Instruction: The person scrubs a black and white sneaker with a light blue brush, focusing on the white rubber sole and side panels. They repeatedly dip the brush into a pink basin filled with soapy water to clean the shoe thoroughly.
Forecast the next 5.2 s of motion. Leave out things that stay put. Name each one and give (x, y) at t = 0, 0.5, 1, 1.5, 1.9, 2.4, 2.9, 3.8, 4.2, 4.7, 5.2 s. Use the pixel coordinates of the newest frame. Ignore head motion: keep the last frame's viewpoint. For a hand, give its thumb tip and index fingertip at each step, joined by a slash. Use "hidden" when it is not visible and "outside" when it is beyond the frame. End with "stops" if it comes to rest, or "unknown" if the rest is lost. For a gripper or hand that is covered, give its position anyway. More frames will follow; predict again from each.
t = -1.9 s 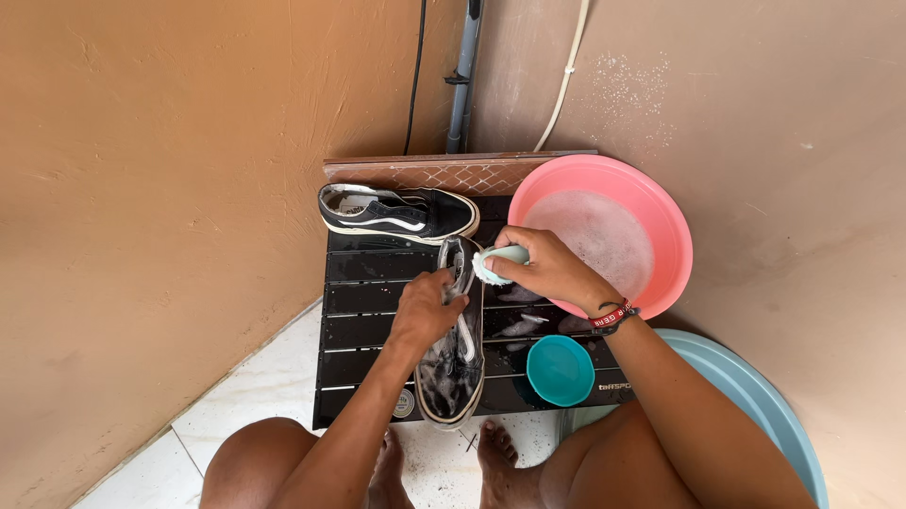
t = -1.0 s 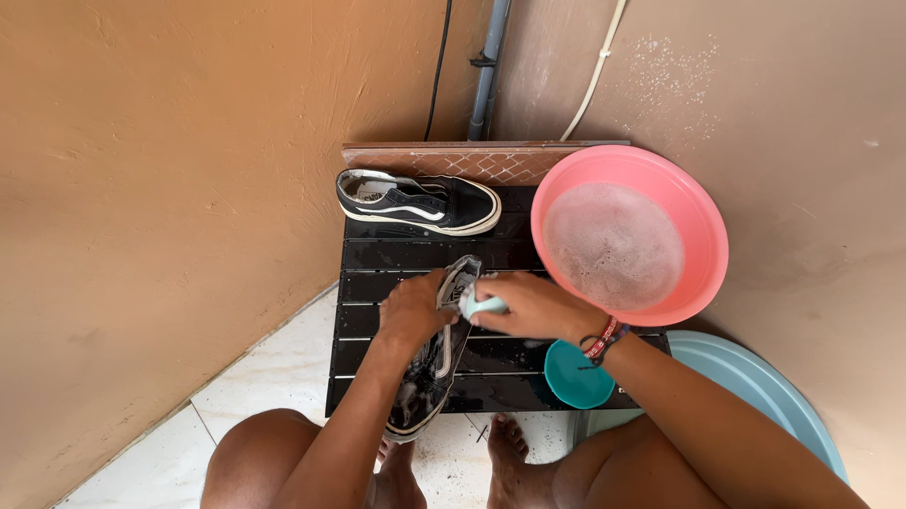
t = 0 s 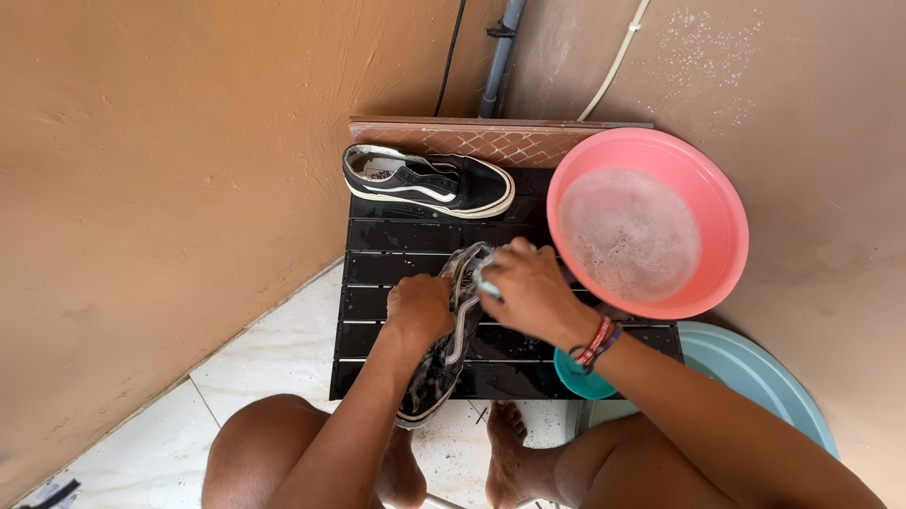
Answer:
black and white sneaker: (447, 339) (441, 341) (445, 340) (450, 337) (450, 336) (452, 337) (450, 338) (449, 338) (452, 297) (439, 337) (444, 346)
light blue scrub brush: (486, 281) (464, 320) (478, 291) (489, 257) (492, 268) (495, 281) (492, 311) (484, 301) (519, 243) (462, 252) (437, 288)
left hand: (451, 312)/(446, 284) (440, 315)/(436, 296) (448, 321)/(436, 295) (447, 320)/(440, 292) (449, 319)/(439, 294) (451, 319)/(443, 290) (448, 320)/(440, 296) (452, 319)/(437, 293) (488, 345)/(442, 292) (467, 343)/(465, 292) (482, 346)/(473, 304)
right hand: (485, 297)/(488, 288) (461, 337)/(462, 327) (474, 310)/(476, 303) (482, 274)/(497, 268) (484, 280)/(497, 278) (488, 300)/(503, 296) (487, 341)/(507, 330) (477, 318)/(494, 316) (507, 242)/(525, 241) (458, 269)/(470, 250) (426, 311)/(442, 289)

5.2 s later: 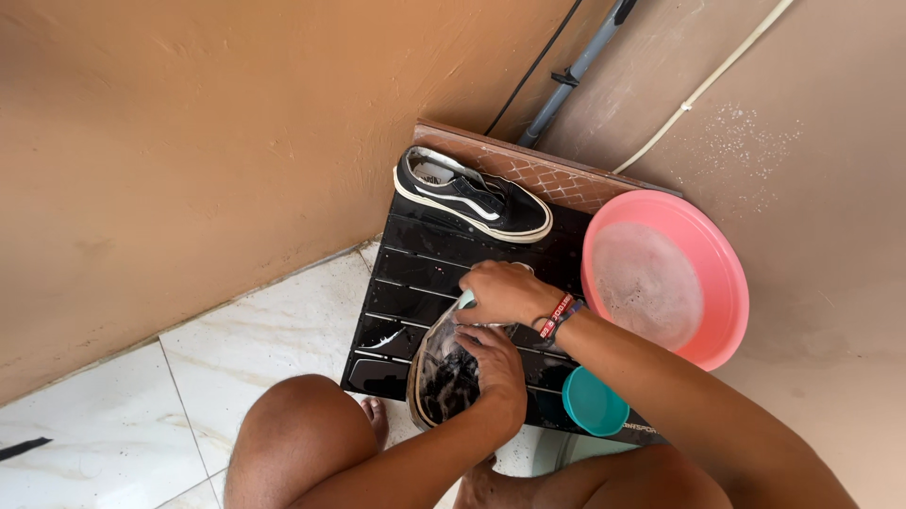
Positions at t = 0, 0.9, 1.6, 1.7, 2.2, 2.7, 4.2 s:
black and white sneaker: (449, 356) (477, 307) (508, 307) (526, 292) (560, 277) (557, 267) (555, 286)
light blue scrub brush: (467, 298) (562, 262) (634, 259) (643, 255) (645, 284) (613, 303) (666, 280)
left hand: (486, 364)/(486, 322) (501, 326)/(487, 326) (531, 321)/(490, 263) (540, 319)/(505, 249) (553, 321)/(564, 232) (569, 305)/(564, 235) (566, 308)/(560, 239)
right hand: (455, 318)/(469, 300) (542, 262)/(560, 263) (624, 248)/(626, 254) (638, 250)/(634, 252) (633, 274)/(638, 276) (580, 307)/(605, 289) (696, 251)/(681, 271)

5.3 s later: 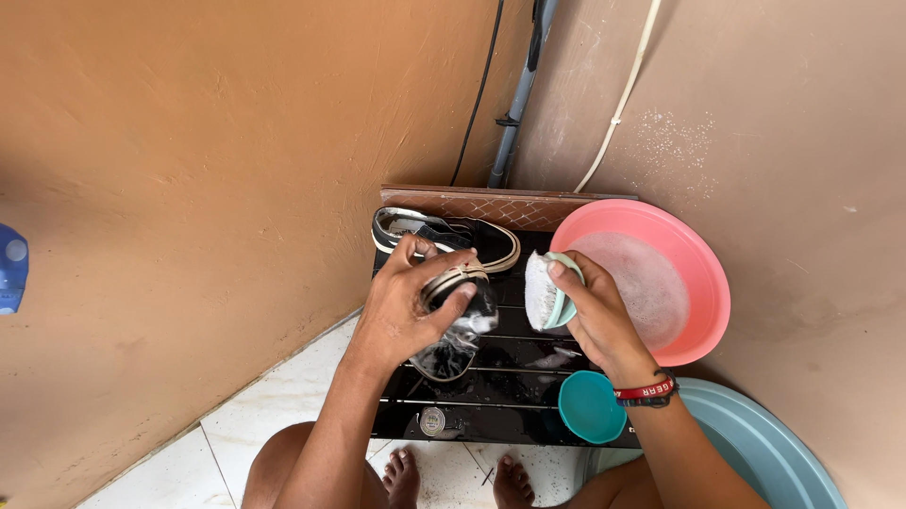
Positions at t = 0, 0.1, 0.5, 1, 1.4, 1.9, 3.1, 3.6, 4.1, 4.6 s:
light blue scrub brush: (551, 290) (550, 281) (550, 276) (475, 334) (473, 334) (496, 295) (516, 271) (491, 303) (570, 236) (505, 264)
left hand: (464, 288)/(474, 253) (476, 290)/(468, 255) (466, 272)/(444, 258) (454, 257)/(437, 257) (455, 261)/(450, 265) (455, 254)/(453, 261) (455, 254)/(452, 260) (456, 250)/(454, 256) (465, 252)/(464, 252) (464, 256)/(473, 263)
right hand: (553, 264)/(544, 264) (551, 267)/(547, 263) (544, 274)/(555, 259) (463, 355)/(469, 327) (453, 354)/(466, 329) (470, 310)/(499, 282) (488, 285)/(521, 261) (467, 322)/(487, 287) (542, 254)/(565, 224) (486, 270)/(505, 266)

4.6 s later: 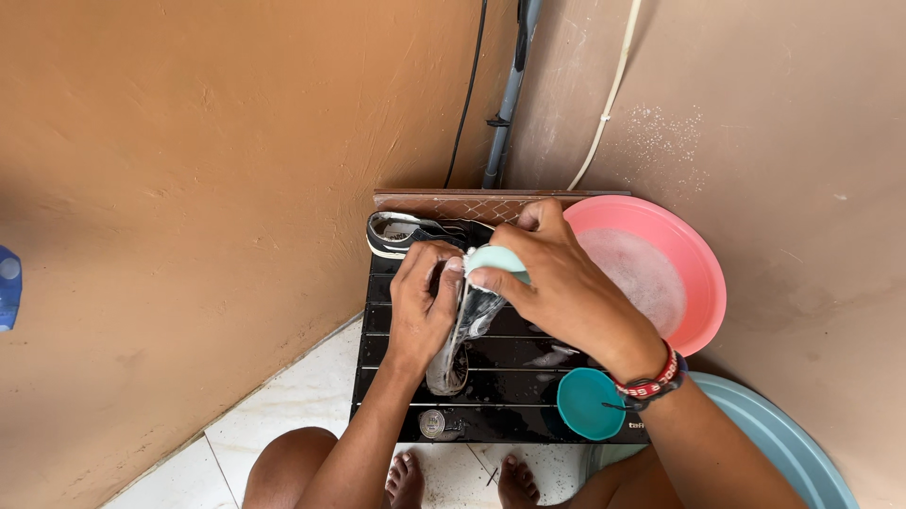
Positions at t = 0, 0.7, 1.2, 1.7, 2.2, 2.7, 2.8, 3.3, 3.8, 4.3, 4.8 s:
black and white sneaker: (462, 322) (457, 348) (452, 359) (473, 329) (476, 320) (463, 320) (458, 318) (465, 328) (476, 336) (463, 347) (459, 344)
light blue scrub brush: (494, 266) (497, 307) (493, 344) (573, 238) (615, 291) (612, 287) (610, 270) (515, 288) (520, 294) (503, 307) (502, 304)
left hand: (454, 259)/(464, 266) (465, 268)/(475, 284) (466, 275)/(474, 290) (462, 274)/(470, 287) (465, 274)/(474, 270) (447, 265)/(469, 262) (445, 263)/(469, 260) (456, 272)/(482, 264) (470, 277)/(491, 276) (461, 276)/(480, 273) (453, 274)/(473, 270)
right hand: (475, 272)/(495, 268) (485, 342)/(501, 317) (474, 383)/(487, 347) (558, 248)/(583, 240) (595, 286)/(611, 284) (601, 276)/(611, 284) (610, 256)/(609, 266) (494, 310)/(504, 286) (497, 320)/(514, 284) (483, 344)/(502, 304) (488, 337)/(502, 309)

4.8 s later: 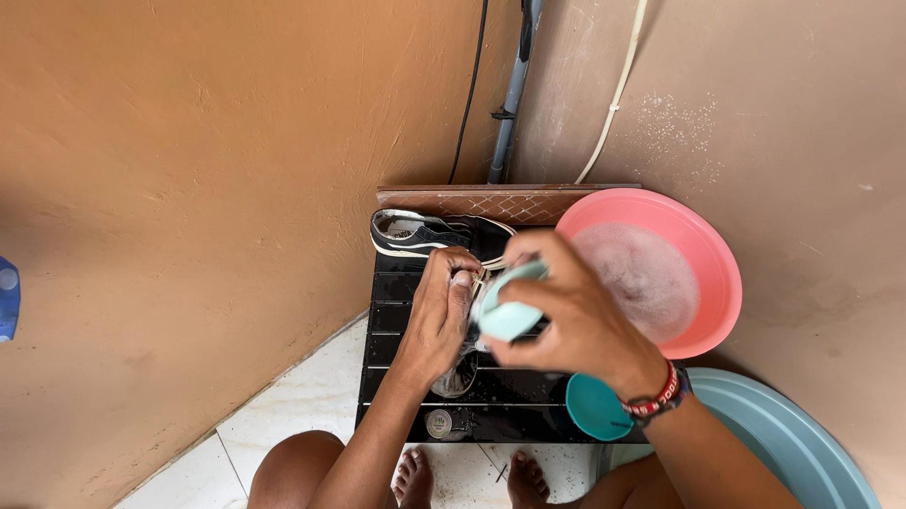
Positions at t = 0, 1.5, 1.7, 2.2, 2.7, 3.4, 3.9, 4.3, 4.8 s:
black and white sneaker: (464, 346) (452, 309) (451, 317) (445, 303) (444, 304) (450, 320) (466, 332) (474, 334) (477, 331)
light blue scrub brush: (508, 305) (469, 347) (488, 297) (457, 343) (450, 362) (473, 330) (505, 279) (518, 280) (546, 267)
left hand: (457, 275)/(477, 270) (428, 254)/(435, 258) (422, 251)/(429, 256) (413, 252)/(421, 256) (410, 248)/(423, 252) (426, 261)/(437, 265) (443, 267)/(452, 270) (465, 276)/(474, 281) (454, 279)/(466, 283)
right hand: (494, 339)/(508, 311) (461, 376)/(470, 365) (471, 319)/(493, 316) (445, 368)/(468, 352) (449, 383)/(450, 372) (456, 360)/(482, 341) (485, 303)/(521, 280) (495, 309)/(522, 274) (522, 293)/(555, 268)

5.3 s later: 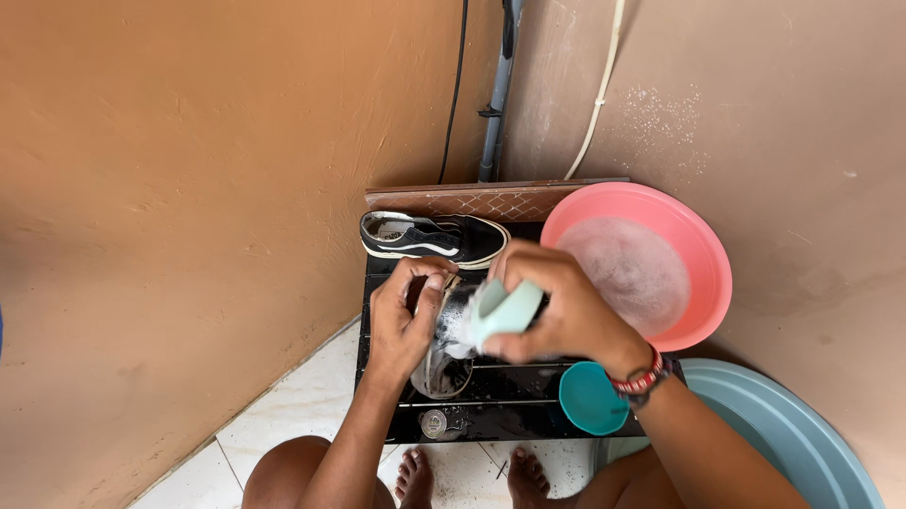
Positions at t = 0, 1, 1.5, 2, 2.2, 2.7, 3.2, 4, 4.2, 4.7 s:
black and white sneaker: (449, 334) (437, 327) (427, 329) (425, 330) (442, 335) (447, 340) (451, 332) (478, 302) (475, 308) (454, 304)
light blue scrub brush: (500, 311) (479, 281) (466, 310) (465, 319) (476, 303) (477, 297) (487, 279) (523, 252) (520, 262) (508, 262)
left hand: (433, 277)/(445, 280) (421, 271)/(428, 272) (418, 270)/(425, 271) (422, 273)/(431, 274) (428, 270)/(447, 274) (434, 279)/(455, 288) (436, 279)/(452, 275) (509, 325)/(501, 306) (518, 330)/(488, 306) (482, 313)/(440, 272)
right hand: (481, 351)/(514, 305) (468, 290)/(493, 286) (445, 330)/(465, 310) (443, 350)/(467, 317) (449, 326)/(477, 293) (454, 323)/(480, 289) (465, 294)/(494, 278) (523, 240)/(528, 247) (515, 250)/(523, 255) (491, 271)/(515, 267)

